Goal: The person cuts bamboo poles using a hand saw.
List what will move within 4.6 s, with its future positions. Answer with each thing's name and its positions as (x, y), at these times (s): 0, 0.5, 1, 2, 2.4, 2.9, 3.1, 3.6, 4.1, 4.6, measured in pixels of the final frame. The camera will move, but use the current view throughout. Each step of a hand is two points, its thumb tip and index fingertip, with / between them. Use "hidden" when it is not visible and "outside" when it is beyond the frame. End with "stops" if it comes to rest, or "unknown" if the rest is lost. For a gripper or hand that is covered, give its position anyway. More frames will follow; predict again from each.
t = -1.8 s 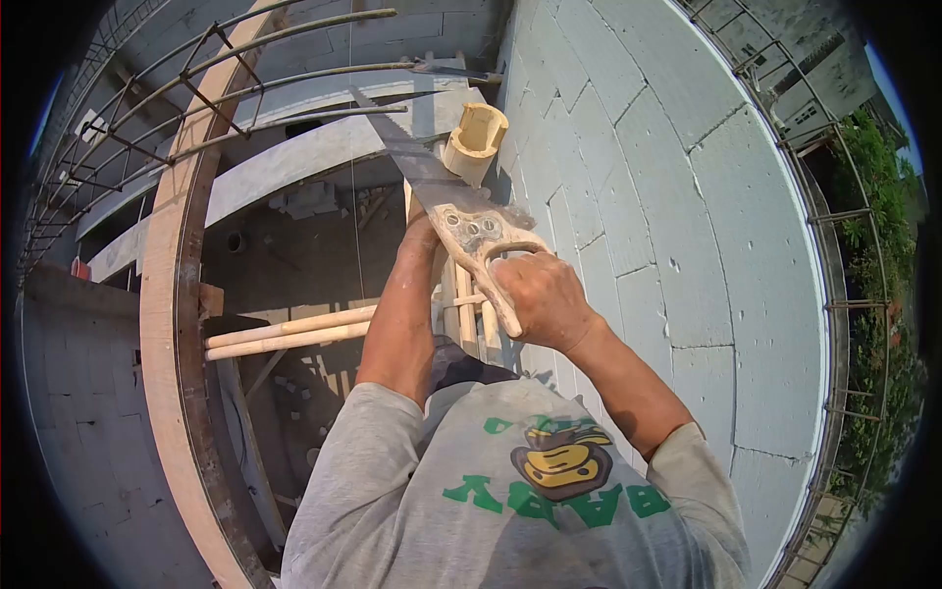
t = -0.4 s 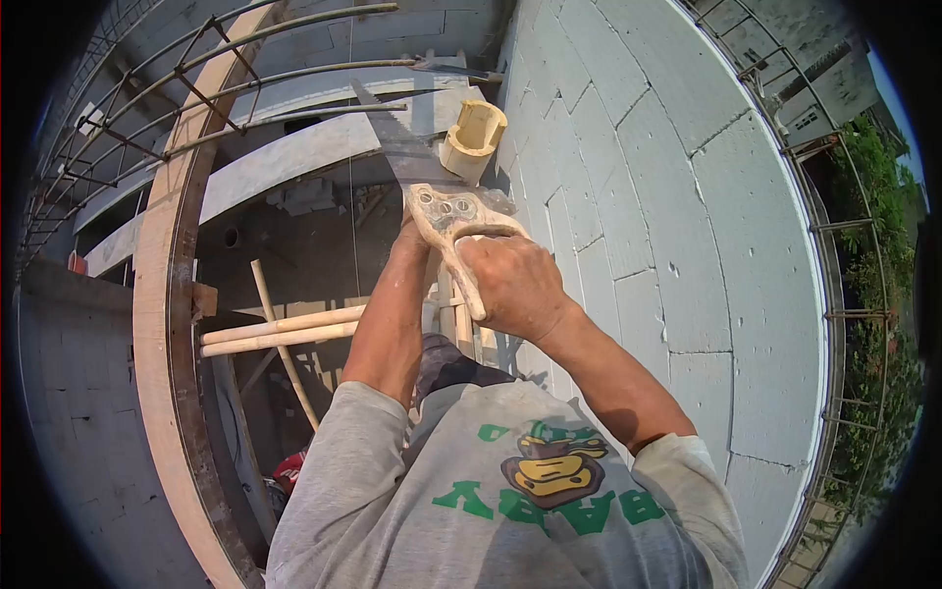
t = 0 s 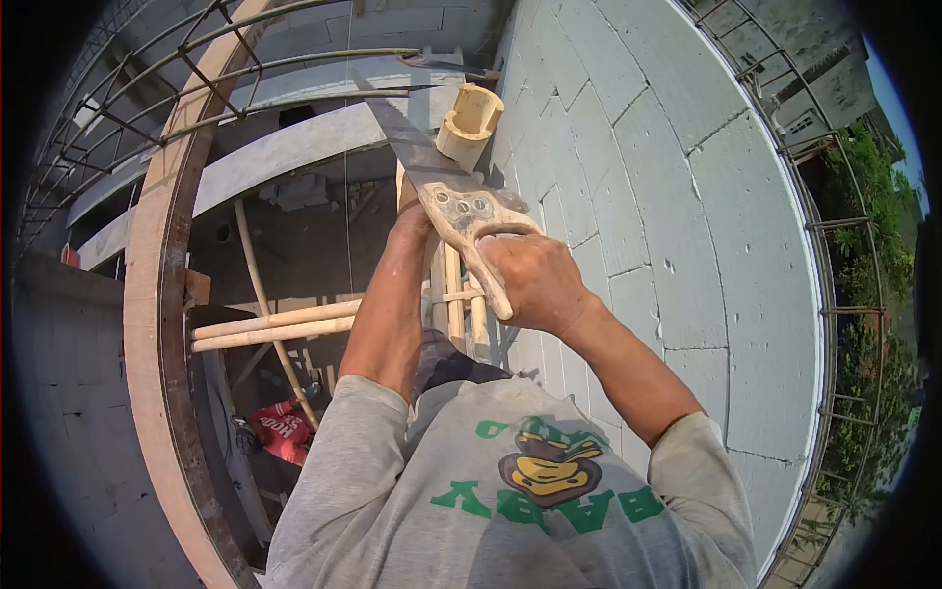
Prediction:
hand saw with wooden handle: (446, 187) (474, 212) (422, 169) (428, 164) (479, 210) (461, 186) (413, 147) (412, 149) (442, 160) (421, 161)
bamboo pole with notched end: (459, 147) (460, 147) (457, 147) (456, 146) (458, 148) (451, 142) (453, 147) (453, 171) (447, 139) (449, 143)
left hand: (479, 180)/(459, 158) (483, 180)/(462, 162) (481, 194)/(457, 168) (470, 177)/(452, 158) (465, 175)/(448, 162) (466, 172)/(453, 162) (464, 185)/(447, 174) (462, 183)/(444, 174) (466, 179)/(450, 172) (447, 167)/(436, 160)
right hand: (490, 287)/(505, 276) (532, 311)/(544, 304) (470, 267)/(485, 253) (471, 268)/(489, 258) (540, 336)/(554, 326) (509, 292)/(519, 278) (439, 239)/(444, 224) (441, 237)/(442, 210) (477, 262)/(485, 248) (466, 259)/(476, 245)

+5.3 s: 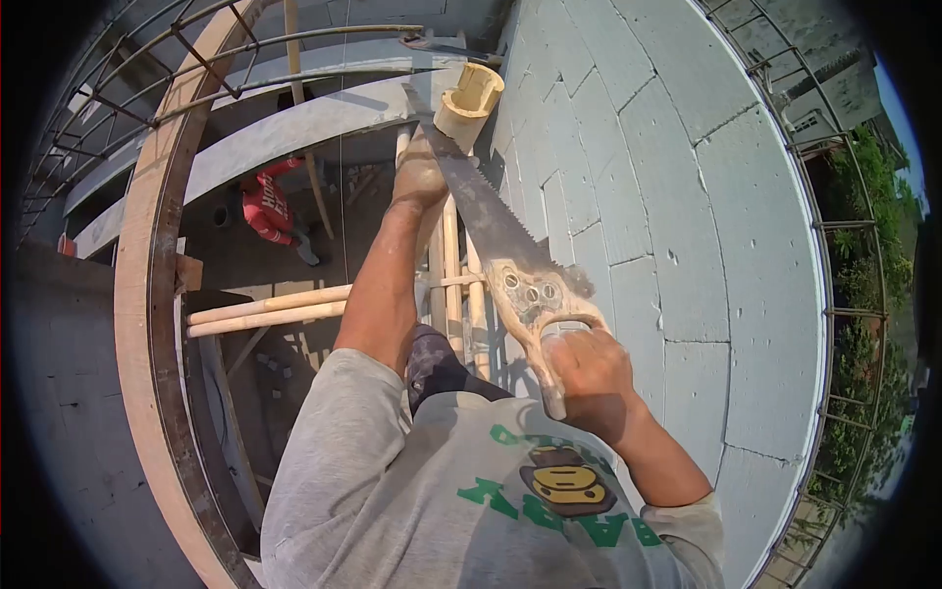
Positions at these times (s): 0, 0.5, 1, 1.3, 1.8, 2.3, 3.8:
hand saw with wooden handle: (499, 240) (499, 238) (485, 209) (436, 150) (456, 167) (451, 157) (437, 151)
left hand: (472, 159)/(454, 137) (463, 160)/(448, 139) (461, 154)/(452, 138) (453, 151)/(443, 133) stops
right hand: (528, 349)/(539, 336) (533, 362)/(549, 357) (521, 328)/(534, 313) (477, 265)/(494, 255) (503, 274)/(515, 265) (496, 274)/(509, 261) (488, 264)/(500, 253)

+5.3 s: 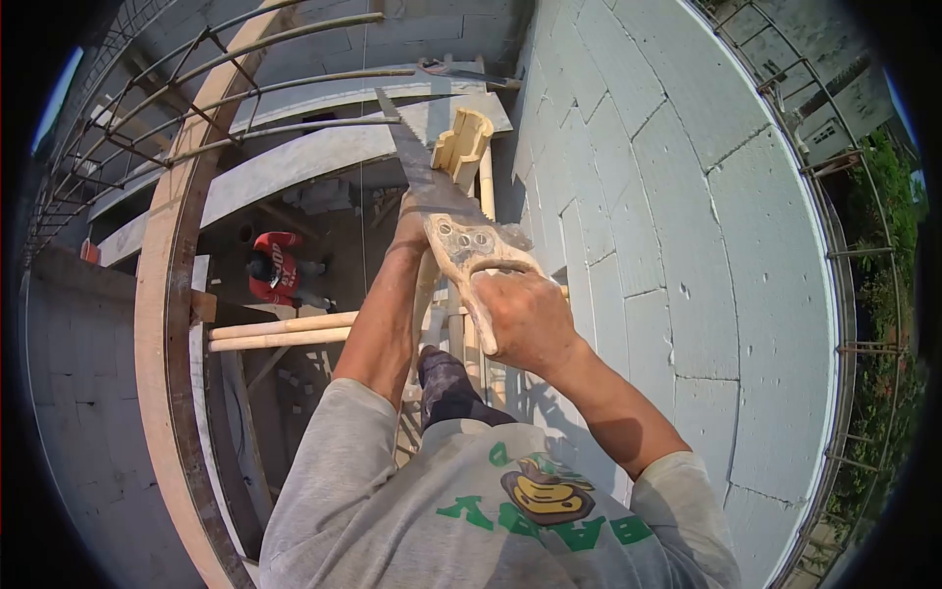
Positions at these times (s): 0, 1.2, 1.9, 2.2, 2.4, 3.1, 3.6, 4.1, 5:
hand saw with wooden handle: (445, 205) (444, 205) (501, 281) (447, 215) (430, 226) (433, 222) (553, 337) (645, 309) (575, 273)
bamboo pole with notched end: (456, 166) (465, 162) (465, 168) (468, 170) (470, 176) (475, 165) (450, 182) (443, 207) (460, 157)
left hand: (464, 197)/(451, 184) (465, 196)/(455, 181) (469, 203)/(455, 185) (466, 209)/(463, 199) (466, 214)/(460, 204) (471, 202)/(458, 191) (475, 200)/(451, 173) (440, 145)/(464, 138) (471, 158)/(485, 142)
right hand: (487, 315)/(496, 303) (494, 311)/(506, 303) (535, 382)/(552, 383) (482, 312)/(495, 308) (464, 325)/(476, 319) (467, 330)/(481, 322) (606, 467)/(619, 461) (641, 400)/(645, 401) (582, 311)/(585, 311)

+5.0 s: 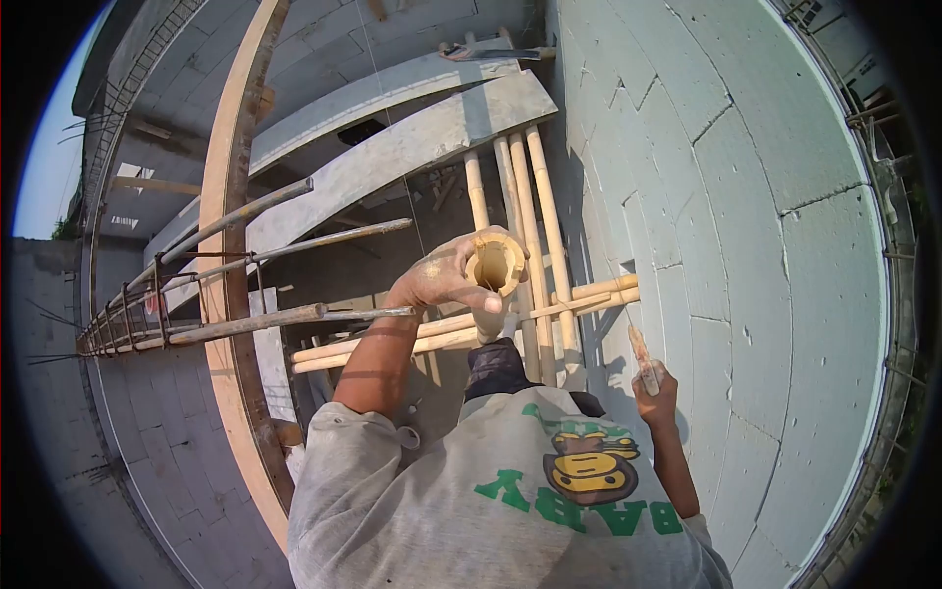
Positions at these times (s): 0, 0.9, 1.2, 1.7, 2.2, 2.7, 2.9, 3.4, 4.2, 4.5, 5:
hand saw with wooden handle: (634, 333) (639, 337) (638, 328) (628, 327) (657, 306) (636, 370) (615, 404) (534, 387) (521, 421) (532, 423) (498, 394)
bamboo pole with notched end: (492, 302) (502, 312) (501, 310) (489, 313) (492, 292) (481, 323) (484, 314) (491, 285) (488, 271) (492, 265) (495, 257)
left hand: (502, 313)/(519, 260) (457, 199)/(507, 241) (472, 189)/(504, 234) (413, 218)/(469, 209) (523, 284)/(468, 262) (512, 324)/(479, 271) (518, 310)/(464, 275) (512, 300)/(478, 283) (516, 298)/(484, 283) (515, 294)/(480, 279) (508, 288)/(484, 275)
right hand: (639, 374)/(642, 375) (644, 371)/(648, 369) (644, 368)/(646, 364) (633, 367)/(638, 361) (658, 382)/(665, 370) (659, 472)/(663, 464) (660, 506)/(662, 503) (605, 476)/(616, 472) (561, 491)/(572, 493) (573, 504)/(585, 506) (544, 465)/(555, 464)

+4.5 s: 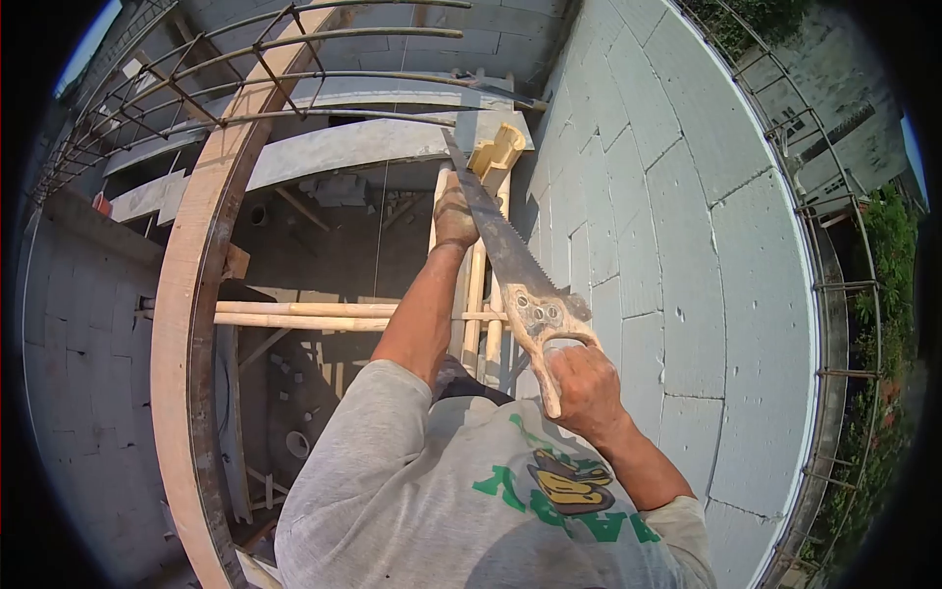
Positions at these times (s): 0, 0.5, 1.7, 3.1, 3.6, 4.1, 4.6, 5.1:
hand saw with wooden handle: (514, 265) (491, 226) (523, 271) (529, 270) (537, 297) (508, 240) (497, 227) (483, 205)
left hand: (498, 201)/(472, 184) (492, 198)/(474, 186) (488, 194)/(473, 186) (486, 194)/(474, 186) (481, 192)/(467, 180) (488, 195)/(477, 188) (485, 197)/(476, 189) (481, 199)/(470, 188)
right hand: (542, 382)/(557, 380) (516, 324)/(530, 317) (549, 362)/(559, 360) (557, 367)/(569, 364) (568, 398)/(578, 393) (527, 339)/(537, 327) (520, 327)/(533, 320) (505, 304)/(519, 297)

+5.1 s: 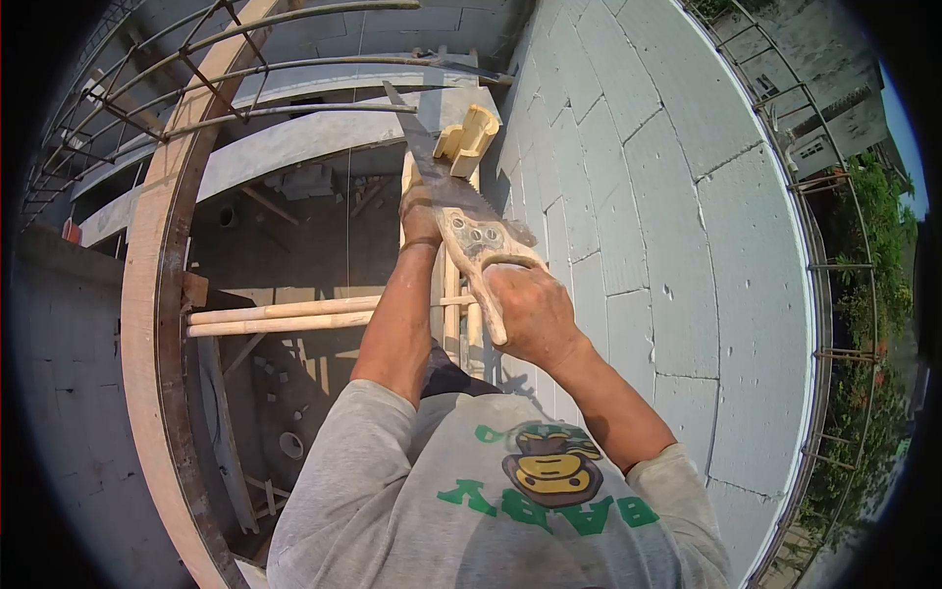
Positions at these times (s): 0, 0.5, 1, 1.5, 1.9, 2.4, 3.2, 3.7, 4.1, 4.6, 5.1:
hand saw with wooden handle: (453, 199) (452, 198) (464, 207) (435, 179) (437, 178) (434, 178) (492, 239) (612, 366) (576, 386) (564, 371) (560, 363)
bamboo pole with notched end: (461, 159) (462, 155) (461, 156) (460, 159) (458, 156) (459, 158) (450, 162) (433, 231) (446, 225) (445, 213) (456, 216)
left hand: (450, 186)/(437, 175) (459, 180)/(441, 168) (459, 182)/(443, 181) (451, 189)/(435, 170) (455, 180)/(441, 166) (454, 188)/(440, 177) (455, 186)/(435, 169) (464, 210)/(429, 175) (474, 176)/(447, 114) (473, 180)/(465, 133) (443, 103)/(459, 101)
right hand: (487, 307)/(502, 299) (476, 306)/(492, 297) (493, 307)/(506, 301) (479, 288)/(491, 275) (488, 287)/(497, 274) (476, 282)/(487, 272) (524, 346)/(536, 339) (604, 462)/(612, 454) (574, 435)/(582, 433) (564, 422)/(570, 413) (562, 408)/(567, 400)

